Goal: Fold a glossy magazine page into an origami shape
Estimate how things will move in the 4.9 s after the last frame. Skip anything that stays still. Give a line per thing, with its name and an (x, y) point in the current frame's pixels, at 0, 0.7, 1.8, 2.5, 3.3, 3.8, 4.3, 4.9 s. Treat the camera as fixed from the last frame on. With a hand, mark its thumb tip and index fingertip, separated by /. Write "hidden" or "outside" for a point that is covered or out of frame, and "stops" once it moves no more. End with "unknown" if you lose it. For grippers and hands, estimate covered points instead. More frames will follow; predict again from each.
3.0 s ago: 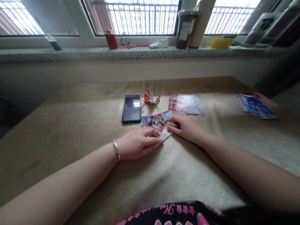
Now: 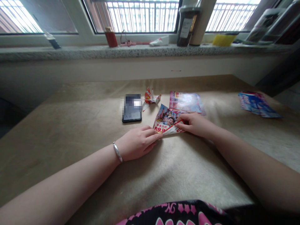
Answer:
left hand: (157, 143)/(164, 136) (157, 142)/(163, 135) (157, 141)/(164, 134) (154, 140)/(159, 136) (154, 139)/(161, 135) (155, 140)/(160, 140) (154, 139)/(157, 139) (155, 139)/(159, 137)
right hand: (176, 125)/(180, 128) (175, 123)/(179, 126) (165, 129)/(166, 129) (167, 128)/(171, 130) (168, 129)/(171, 130) (167, 129)/(171, 130) (167, 129)/(171, 130) (165, 134)/(164, 133)

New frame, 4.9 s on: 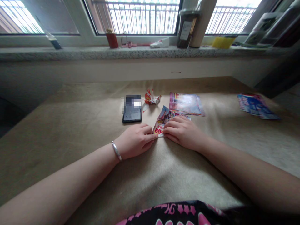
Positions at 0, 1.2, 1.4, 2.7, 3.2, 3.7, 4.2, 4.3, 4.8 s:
left hand: (155, 139)/(159, 138) (153, 141)/(155, 142) (153, 143)/(159, 140) (156, 140)/(157, 140) (154, 140)/(157, 142) (149, 141)/(147, 145) (155, 144)/(162, 138) stops

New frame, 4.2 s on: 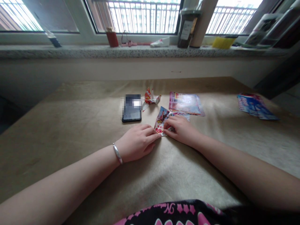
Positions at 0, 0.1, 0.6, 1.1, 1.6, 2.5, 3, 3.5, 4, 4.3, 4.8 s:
left hand: (154, 144)/(162, 138) (154, 144)/(162, 138) (155, 143)/(162, 138) (155, 143)/(160, 138) (156, 143)/(161, 138) (155, 140)/(157, 141) (152, 137)/(152, 140) (150, 137)/(151, 139) (148, 137)/(150, 139) (148, 138)/(149, 140) (145, 136)/(143, 139)
right hand: (164, 131)/(166, 130) (164, 131)/(166, 130) (163, 131)/(164, 130) (165, 137)/(162, 138) (166, 137)/(164, 138) (177, 135)/(175, 138) (173, 132)/(170, 134) (174, 132)/(173, 135) (179, 132)/(177, 134) (181, 131)/(179, 133) (177, 131)/(176, 134)

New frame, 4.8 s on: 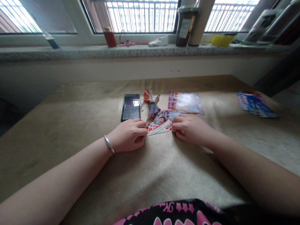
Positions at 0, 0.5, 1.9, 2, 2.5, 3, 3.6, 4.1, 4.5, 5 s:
left hand: (143, 136)/(142, 139) (144, 136)/(144, 139) (146, 136)/(148, 138) (147, 138)/(152, 138) (149, 141)/(154, 143) (148, 141)/(153, 142) (150, 141)/(158, 140) (151, 141)/(156, 142) (150, 142)/(153, 144) (150, 141)/(155, 143)
right hand: (176, 131)/(175, 134) (181, 130)/(176, 132) (175, 126)/(173, 125) (171, 132)/(164, 128) (169, 134)/(160, 131) (169, 134)/(161, 131) (170, 133)/(163, 133) (170, 135)/(163, 137) stops

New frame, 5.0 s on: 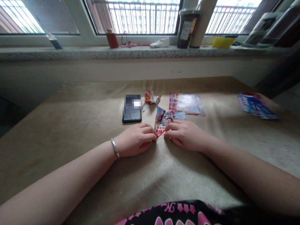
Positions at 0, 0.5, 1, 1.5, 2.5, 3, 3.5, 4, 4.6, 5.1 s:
folded glossy magazine page: (167, 122) (166, 123) (163, 125) (162, 125) (161, 127) (160, 128) stops
left hand: (151, 142)/(157, 143) (152, 142)/(153, 144) (154, 141)/(162, 136) (153, 142)/(162, 134) (156, 142)/(159, 138) (155, 143)/(162, 132) (156, 146)/(162, 131) (156, 141)/(160, 131) (148, 131)/(151, 122) (149, 129)/(154, 119)
right hand: (170, 137)/(165, 138) (174, 129)/(170, 127) (171, 130)/(164, 125) (172, 130)/(165, 122) (169, 139)/(165, 123) (170, 139)/(162, 126) (171, 141)/(165, 133) (174, 138)/(172, 139) stops

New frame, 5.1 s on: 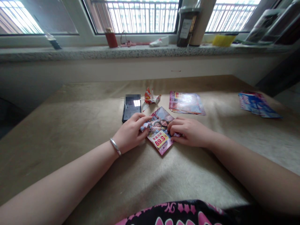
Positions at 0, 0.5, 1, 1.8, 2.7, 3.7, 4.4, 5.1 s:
left hand: (149, 129)/(154, 118) (150, 130)/(152, 118) (149, 131)/(150, 122) (149, 130)/(153, 117) (145, 123)/(149, 120) (155, 140)/(161, 138) (155, 144)/(161, 139) (155, 145)/(161, 138)
right hand: (173, 138)/(172, 138) (172, 138)/(172, 138) (172, 138)/(172, 137) (172, 138)/(171, 137) (171, 139)/(166, 137) stops

